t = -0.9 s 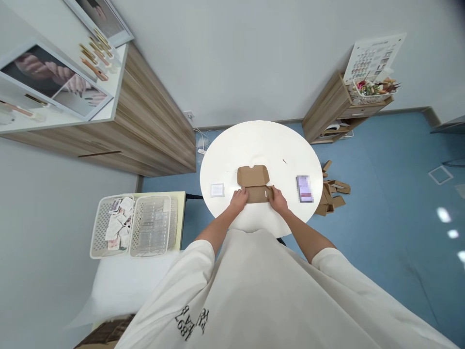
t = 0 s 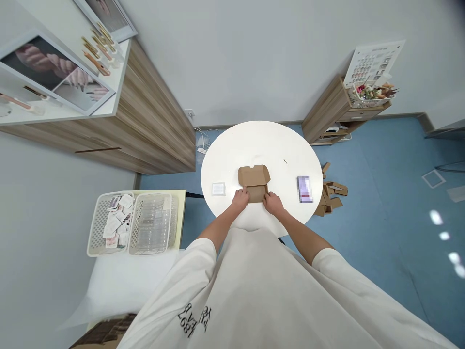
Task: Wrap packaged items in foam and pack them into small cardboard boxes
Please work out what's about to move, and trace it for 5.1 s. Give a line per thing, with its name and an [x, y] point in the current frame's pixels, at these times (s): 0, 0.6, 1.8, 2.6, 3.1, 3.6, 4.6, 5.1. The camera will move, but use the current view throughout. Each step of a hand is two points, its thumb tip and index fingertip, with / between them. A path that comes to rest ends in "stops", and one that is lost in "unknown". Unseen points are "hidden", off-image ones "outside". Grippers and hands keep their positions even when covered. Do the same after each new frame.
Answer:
small plastic case with white contents: [218, 189] [218, 189] [218, 188] [257, 193] [256, 193] [255, 193] [255, 193] hidden
left hand: [246, 203]/[248, 195] [245, 203]/[248, 196] [220, 191]/[213, 188] [254, 196]/[252, 190] [256, 202]/[259, 200] [247, 182]/[241, 176] [237, 173]/[243, 179] [242, 201]/[244, 195]
right hand: [265, 200]/[265, 198] [262, 203]/[261, 189] [263, 202]/[261, 185] [263, 201]/[261, 183] [263, 200]/[263, 186] [268, 182]/[267, 179] [276, 174]/[265, 177] [264, 201]/[263, 196]

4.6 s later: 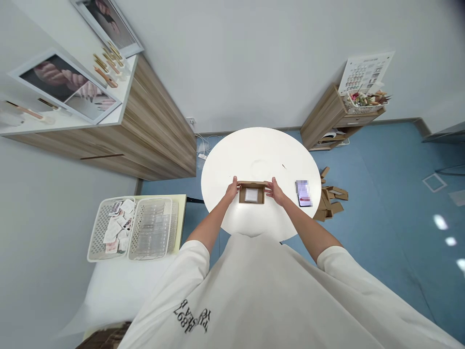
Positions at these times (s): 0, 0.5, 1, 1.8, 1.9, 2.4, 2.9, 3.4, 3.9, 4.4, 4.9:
small brown cardboard box: [252, 191] [251, 197] [252, 198] [250, 195] [250, 195] [250, 193] [250, 195] [249, 205] [249, 206] [266, 200] [316, 205]
left hand: [236, 177]/[243, 183] [241, 205]/[243, 200] [243, 212]/[243, 200] [236, 197]/[239, 190] [236, 197]/[240, 190] [239, 205]/[240, 188] [238, 205]/[239, 189] [237, 218]/[239, 207] [240, 214]/[237, 203] [257, 210]/[256, 196] [304, 216]/[305, 203]
right hand: [274, 178]/[263, 182] [263, 205]/[262, 200] [263, 210]/[263, 201] [266, 198]/[262, 191] [266, 198]/[262, 190] [261, 204]/[261, 190] [259, 205]/[261, 189] [259, 216]/[265, 201] [259, 214]/[261, 205] [275, 209]/[276, 200] [328, 214]/[326, 207]

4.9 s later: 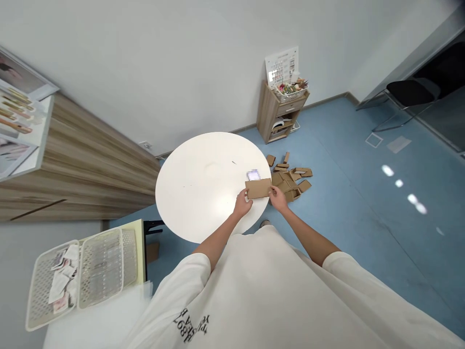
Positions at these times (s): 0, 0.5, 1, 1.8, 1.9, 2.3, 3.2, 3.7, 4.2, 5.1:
small brown cardboard box: [259, 188] [289, 187] [297, 178] [263, 213] [263, 213] [263, 213] [263, 213] hidden hidden hidden
left hand: [250, 202]/[249, 189] [284, 199]/[282, 188] [287, 189]/[285, 181] [277, 191]/[275, 182] [273, 192]/[272, 183] [251, 199]/[247, 190] [174, 239]/[170, 229] [157, 254]/[151, 247] [115, 271]/[112, 259] [104, 275]/[105, 260]
right hand: [270, 193]/[270, 187] [302, 191]/[299, 187] [311, 183]/[311, 179] [299, 187]/[298, 183] [295, 187]/[293, 183] [272, 188]/[269, 184] [190, 221]/[187, 215] [167, 233]/[164, 232] [130, 246]/[129, 245] [104, 256]/[114, 251]

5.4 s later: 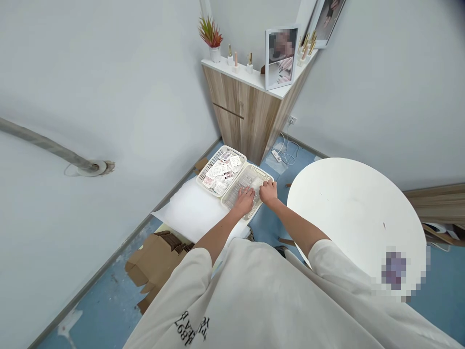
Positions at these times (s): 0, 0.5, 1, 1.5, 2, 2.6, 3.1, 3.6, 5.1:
clear hinged plastic case: [257, 184] [258, 185] [286, 191] [329, 225] [342, 241] [341, 241] [346, 242] [345, 243] [342, 238]
left hand: [251, 201]/[256, 192] [251, 202]/[257, 193] [281, 193]/[285, 185] [324, 225]/[324, 222] [338, 244]/[340, 245] [337, 247]/[340, 240] [348, 242]/[348, 238] [347, 240]/[346, 239] [336, 246]/[338, 238]
right hand: [261, 190]/[262, 191] [262, 189]/[262, 188] [297, 196]/[295, 197] [348, 233]/[344, 227] [359, 252]/[351, 246] [352, 258]/[349, 248] [362, 252]/[355, 246] [362, 250]/[352, 248] [358, 253]/[355, 243]

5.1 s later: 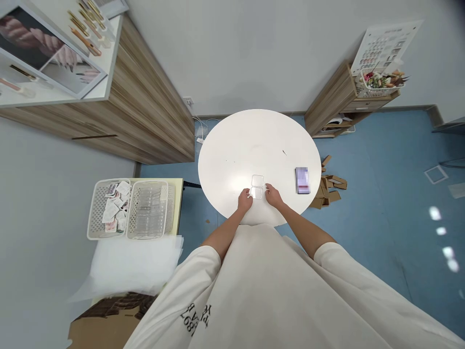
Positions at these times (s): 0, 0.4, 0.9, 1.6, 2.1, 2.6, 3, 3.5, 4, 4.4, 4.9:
card of dark press-on nails: hidden hidden hidden hidden hidden hidden hidden [99, 204] [151, 191] [203, 186] [243, 191]
left hand: [251, 198]/[251, 191] [253, 202]/[252, 194] [244, 198]/[243, 193] [184, 209]/[183, 204] [121, 220]/[122, 213] [110, 217]/[109, 209] [112, 214]/[109, 207] [107, 206]/[92, 200] [156, 198]/[146, 185] [204, 197]/[199, 182] [238, 198]/[238, 184]
right hand: [268, 192]/[266, 184] [264, 200]/[261, 194] [265, 195]/[261, 190] [204, 197]/[198, 196] [145, 207]/[139, 208] [129, 208]/[125, 209] [132, 207]/[129, 208] [126, 204]/[124, 203] [158, 192]/[161, 190] [208, 187]/[210, 186] [247, 191]/[249, 191]

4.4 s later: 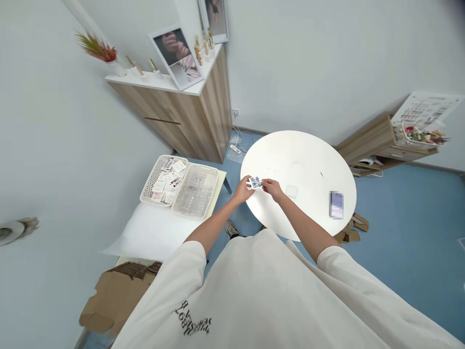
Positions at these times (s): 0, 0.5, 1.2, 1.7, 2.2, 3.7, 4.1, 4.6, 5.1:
clear hinged plastic case: [291, 192] [291, 192] [291, 192] [291, 192] [293, 196] [293, 199] [292, 199] [280, 196] [270, 192]
card of dark press-on nails: [255, 182] [287, 197] [296, 202] [293, 201] [293, 202] [292, 200] [291, 200] [279, 196] [269, 192]
left hand: [254, 191]/[252, 177] [281, 202]/[282, 190] [287, 204]/[286, 199] [289, 205]/[285, 199] [289, 195]/[288, 189] [287, 212]/[292, 206] [286, 217]/[290, 211] [275, 213]/[278, 206] [264, 208]/[267, 202]
right hand: [261, 183]/[261, 183] [293, 197]/[293, 198] [300, 206]/[302, 207] [299, 206]/[297, 207] [301, 199]/[300, 192] [299, 216]/[295, 205] [298, 218]/[293, 206] [286, 214]/[281, 202] [275, 210]/[272, 197]

